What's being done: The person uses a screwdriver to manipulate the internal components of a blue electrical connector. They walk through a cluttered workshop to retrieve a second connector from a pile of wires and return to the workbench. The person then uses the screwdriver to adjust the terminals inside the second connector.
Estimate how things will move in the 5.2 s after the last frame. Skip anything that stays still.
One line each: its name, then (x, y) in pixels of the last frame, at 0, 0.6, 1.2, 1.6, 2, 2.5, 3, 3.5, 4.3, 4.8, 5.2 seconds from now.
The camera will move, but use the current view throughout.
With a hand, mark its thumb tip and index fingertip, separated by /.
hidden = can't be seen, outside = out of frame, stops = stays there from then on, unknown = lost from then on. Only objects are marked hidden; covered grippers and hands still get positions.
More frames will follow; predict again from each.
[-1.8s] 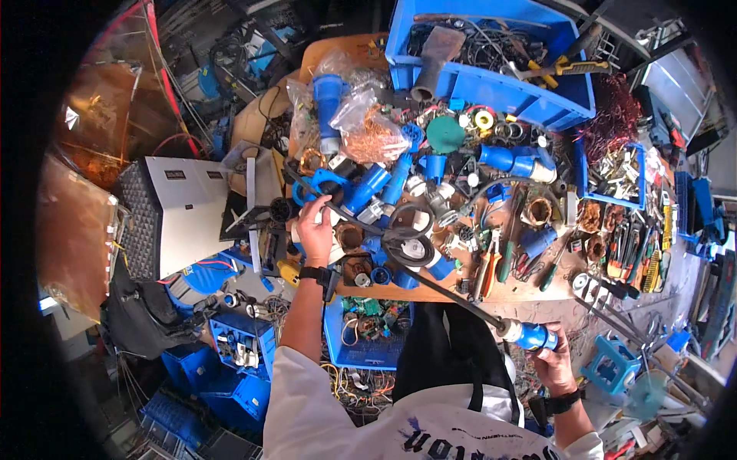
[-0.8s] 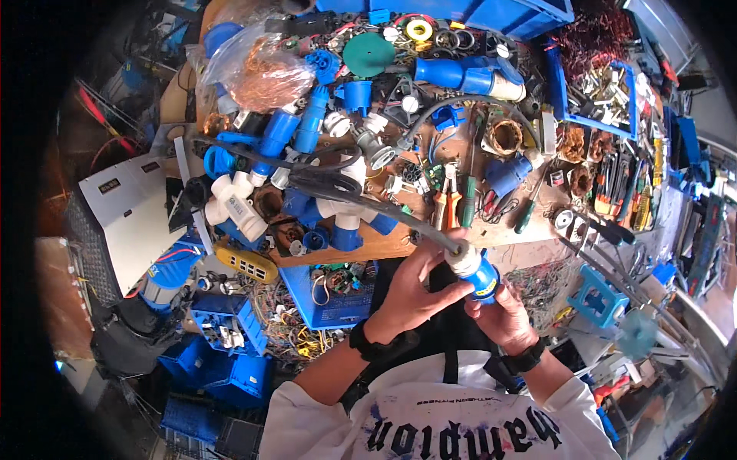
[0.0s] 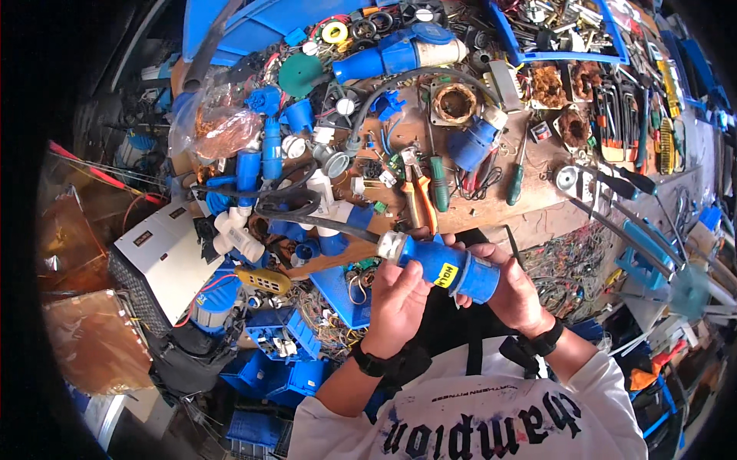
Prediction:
blue industrial plug with black cable: (443, 267) (412, 275) (409, 273) (411, 308) (417, 315) (422, 303) (418, 301) (389, 311) (283, 354) (276, 374) (281, 366)
large green-handled screwdriver: (438, 172) (438, 172) (438, 172) (438, 172) (438, 172) (441, 165) (438, 167) (509, 284) outside outside outside
left hand: (413, 262)/(429, 232) (370, 258)/(413, 241) (361, 248)/(412, 233) (362, 289)/(397, 270) (377, 298)/(406, 281) (392, 299)/(413, 271) (384, 299)/(409, 261) (337, 271)/(377, 253) (230, 316)/(255, 330) (222, 345)/(244, 354) (225, 334)/(251, 346)
right hand: (519, 262)/(468, 253) (496, 273)/(482, 260) (497, 248)/(485, 246) (470, 237)/(464, 229) (446, 213)/(445, 209) (444, 197)/(440, 197) (450, 218)/(442, 219) (515, 349)/(504, 331) outside outside outside

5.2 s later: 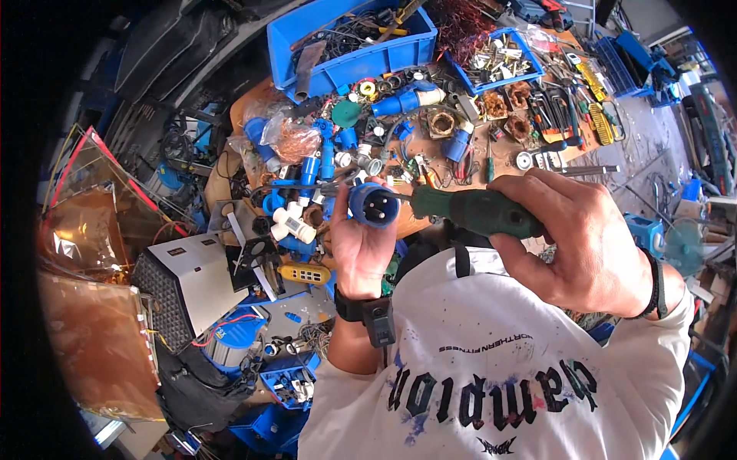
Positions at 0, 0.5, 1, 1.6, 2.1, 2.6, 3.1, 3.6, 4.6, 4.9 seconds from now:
blue industrial plug with black cable: (373, 205) (376, 209) (376, 213) (375, 212) (369, 219) (369, 223) (368, 225) (365, 221) (373, 217) (374, 222)
large green-handled screwdriver: (455, 207) (456, 217) (451, 232) (420, 245) (423, 251) (395, 261) (400, 275) (389, 277) (401, 242) (399, 259)
left hand: (341, 184)/(363, 180) (342, 190)/(365, 185) (343, 194)/(370, 189) (348, 193)/(372, 187) (340, 199)/(367, 193) (340, 205)/(365, 199) (340, 205)/(367, 196) (333, 202)/(360, 195) (341, 197)/(363, 191) (349, 199)/(370, 197)
right hand: (517, 238)/(507, 193) (515, 248)/(506, 201) (504, 265)/(500, 216) (480, 278)/(439, 237) (456, 284)/(441, 227) (445, 286)/(408, 260) (431, 296)/(415, 254) (425, 296)/(405, 262) (416, 277)/(427, 223) (439, 291)/(420, 251)

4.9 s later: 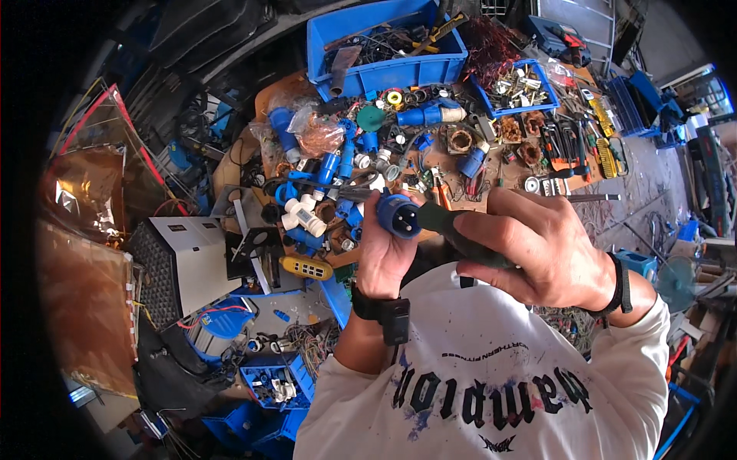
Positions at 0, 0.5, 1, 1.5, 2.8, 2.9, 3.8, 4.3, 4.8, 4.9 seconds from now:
blue industrial plug with black cable: (398, 215) (413, 210) (421, 211) (415, 199) (437, 191) (436, 190) (441, 192) (441, 195) stops
large green-handled screwdriver: (449, 225) (466, 208) (492, 204) (515, 183) (525, 165) (523, 164) (525, 170) stops
left hand: (377, 190)/(398, 190) (383, 189)/(406, 188) (393, 190)/(414, 190) (394, 183)/(408, 183) (411, 182)/(424, 174) (411, 180)/(425, 173) (411, 183)/(427, 177) stops
right hand: (473, 266)/(468, 219) (497, 239)/(496, 201) (506, 228)/(519, 190) (525, 207)/(529, 172) (540, 177)/(537, 150) (539, 174)/(537, 146) (544, 180)/(541, 156) (539, 181)/(539, 155) (538, 184)/(537, 156) (542, 186)/(542, 160)

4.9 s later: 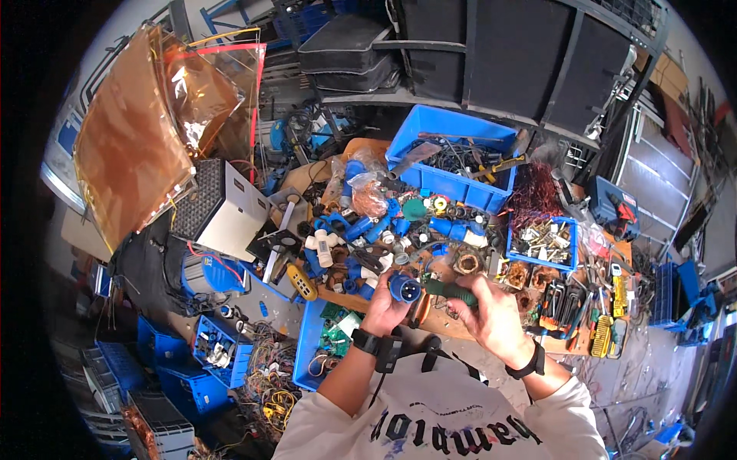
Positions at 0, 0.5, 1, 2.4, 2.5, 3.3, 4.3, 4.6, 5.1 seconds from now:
blue industrial plug with black cable: (403, 287) (399, 285) (380, 283) (361, 258) (370, 266) (363, 262) (360, 263) (361, 268) (374, 278)
large green-handled screwdriver: (444, 290) (441, 287) (379, 282) (361, 263) (365, 252) (343, 258) (354, 266) (363, 274) (380, 288)
left hand: (390, 269)/(401, 271) (387, 265)/(397, 267) (368, 261)/(381, 265) (361, 245)/(375, 247) (363, 243)/(373, 246) (356, 241)/(368, 247) (354, 244)/(363, 247) (355, 246)/(365, 251) (367, 254)/(381, 262)
right hand: (454, 306)/(463, 287) (437, 313)/(458, 278) (381, 307)/(380, 278) (352, 270)/(363, 242) (364, 267)/(368, 238) (345, 281)/(346, 256) (357, 300)/(348, 279) (363, 294)/(383, 271) (381, 312)/(400, 279)

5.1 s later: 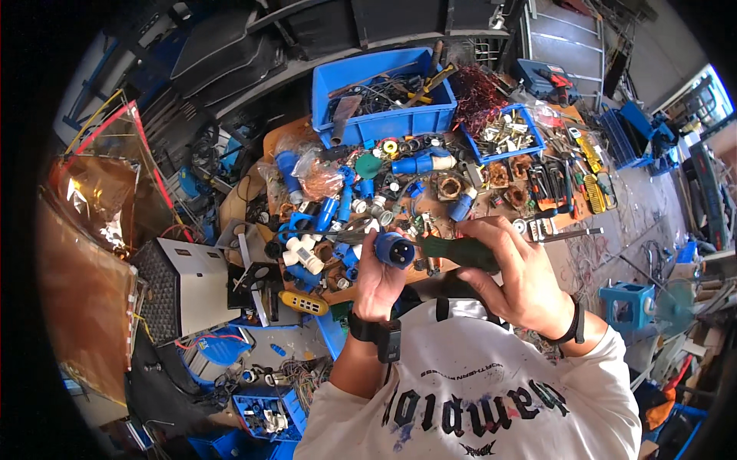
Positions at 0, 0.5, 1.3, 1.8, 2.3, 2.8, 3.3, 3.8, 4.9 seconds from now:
blue industrial plug with black cable: (394, 250) (429, 246) (451, 252) (455, 249) stops
large green-handled screwdriver: (449, 250) (495, 233) (510, 232) (511, 243) (512, 239) (512, 239) (513, 242) (513, 231) (513, 231)
left hand: (371, 230)/(391, 229) (407, 229)/(425, 228) (433, 239)/(437, 239) (440, 236)/(442, 239) stops
right hand: (463, 275)/(468, 226) (511, 256)/(508, 231) (524, 244)/(520, 225) (525, 250)/(519, 236) (525, 243)/(518, 230) (525, 249)/(522, 230) (528, 244)/(524, 234) (527, 238)/(526, 222) (532, 221)/(529, 225)

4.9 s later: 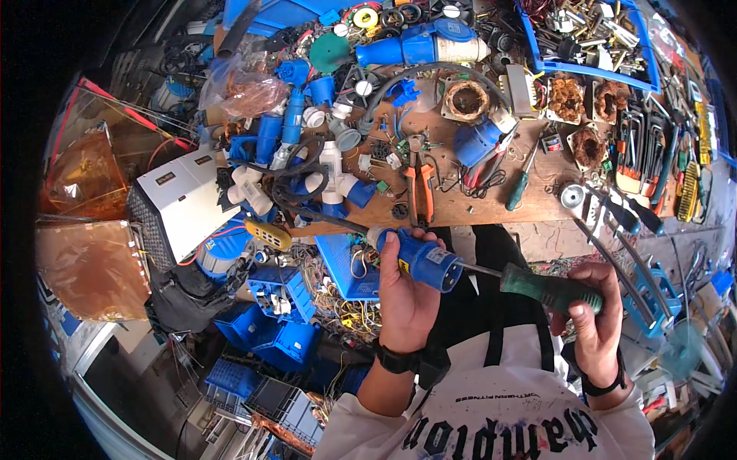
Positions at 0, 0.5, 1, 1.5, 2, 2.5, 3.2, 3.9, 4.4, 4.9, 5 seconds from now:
blue industrial plug with black cable: (420, 259) (422, 254) (425, 256) (417, 260) (389, 258) (322, 276) (271, 272) (280, 260) (282, 272) (267, 285) (264, 284)
large green-handled screwdriver: (534, 286) (536, 282) (537, 291) (535, 296) (522, 319) outside outside outside outside outside outside
left hand: (389, 235)/(407, 233) (392, 231)/(407, 230) (392, 232)/(409, 230) (379, 234)/(403, 230) (341, 257)/(375, 220) (275, 266)/(300, 242) (234, 264)/(258, 248) (245, 259)/(263, 238) (246, 272)/(263, 252) (231, 280)/(249, 262) (229, 279)/(247, 259)
right hand: (576, 305)/(575, 276) (598, 314)/(586, 271) (551, 345)/(590, 286) (546, 349)/(599, 311) (518, 402)/(614, 372) outside outside outside outside outside outside

